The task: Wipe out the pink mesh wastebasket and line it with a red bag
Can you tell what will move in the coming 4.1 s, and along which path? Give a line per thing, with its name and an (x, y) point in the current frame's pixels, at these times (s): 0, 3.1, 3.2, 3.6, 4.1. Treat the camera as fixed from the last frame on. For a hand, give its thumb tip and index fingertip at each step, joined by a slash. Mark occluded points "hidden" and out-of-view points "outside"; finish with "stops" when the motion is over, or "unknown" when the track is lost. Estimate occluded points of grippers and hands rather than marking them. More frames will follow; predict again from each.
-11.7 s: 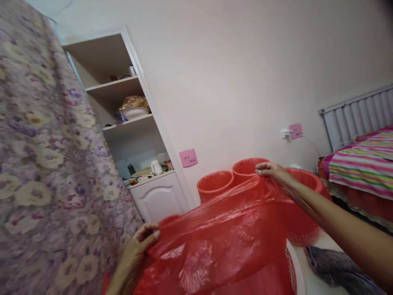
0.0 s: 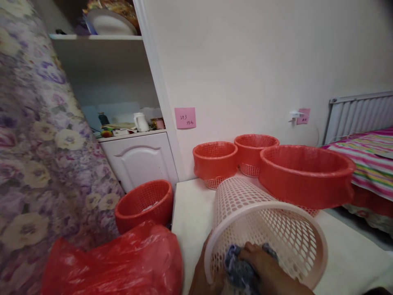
pink mesh wastebasket: (259, 229) hidden (260, 240) (259, 239) (268, 244)
blue-grey cleaning cloth: (243, 269) (246, 232) (247, 235) outside (260, 230)
right hand: (257, 279)/(238, 264) (235, 226)/(228, 214) (237, 232)/(229, 216) outside (238, 215)/(231, 210)

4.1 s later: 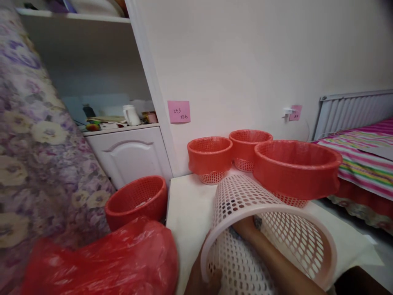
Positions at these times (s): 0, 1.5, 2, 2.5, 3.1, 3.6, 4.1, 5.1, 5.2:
pink mesh wastebasket: (261, 235) (260, 233) (257, 231) (270, 240) (267, 237) (250, 236) (258, 231) stops
blue-grey cleaning cloth: (253, 223) (250, 222) (241, 277) (259, 228) (240, 270) (243, 245) (248, 225) (245, 225) (250, 225)
left hand: (221, 267)/(214, 241) (223, 264)/(217, 242) (216, 261)/(217, 253) (225, 269)/(216, 240) (221, 266)/(215, 245) (206, 263)/(202, 245) (223, 270)/(211, 235) stops
right hand: (232, 209)/(226, 204) (230, 211)/(226, 205) outside/(235, 263) (240, 215)/(231, 209) (249, 288)/(234, 253) (247, 242)/(232, 223) (230, 214)/(226, 206) (230, 208)/(226, 203) (229, 209)/(226, 203)

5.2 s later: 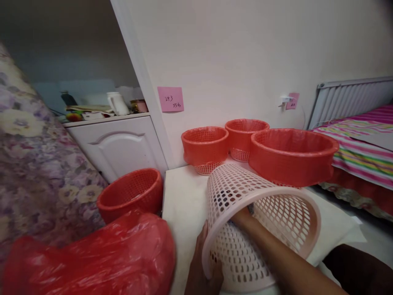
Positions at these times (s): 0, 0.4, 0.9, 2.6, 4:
pink mesh wastebasket: (253, 220) (252, 220) (250, 223) (254, 224) (259, 230)
blue-grey cleaning cloth: (244, 213) (240, 234) (244, 244) (243, 214) (241, 219)
left hand: (218, 256)/(205, 225) (220, 256)/(207, 225) (207, 251)/(199, 227) (210, 254)/(204, 232) (214, 259)/(207, 234)
right hand: (224, 199)/(221, 193) (241, 235)/(228, 217) (251, 245)/(234, 227) (232, 201)/(225, 192) (222, 204)/(216, 201)

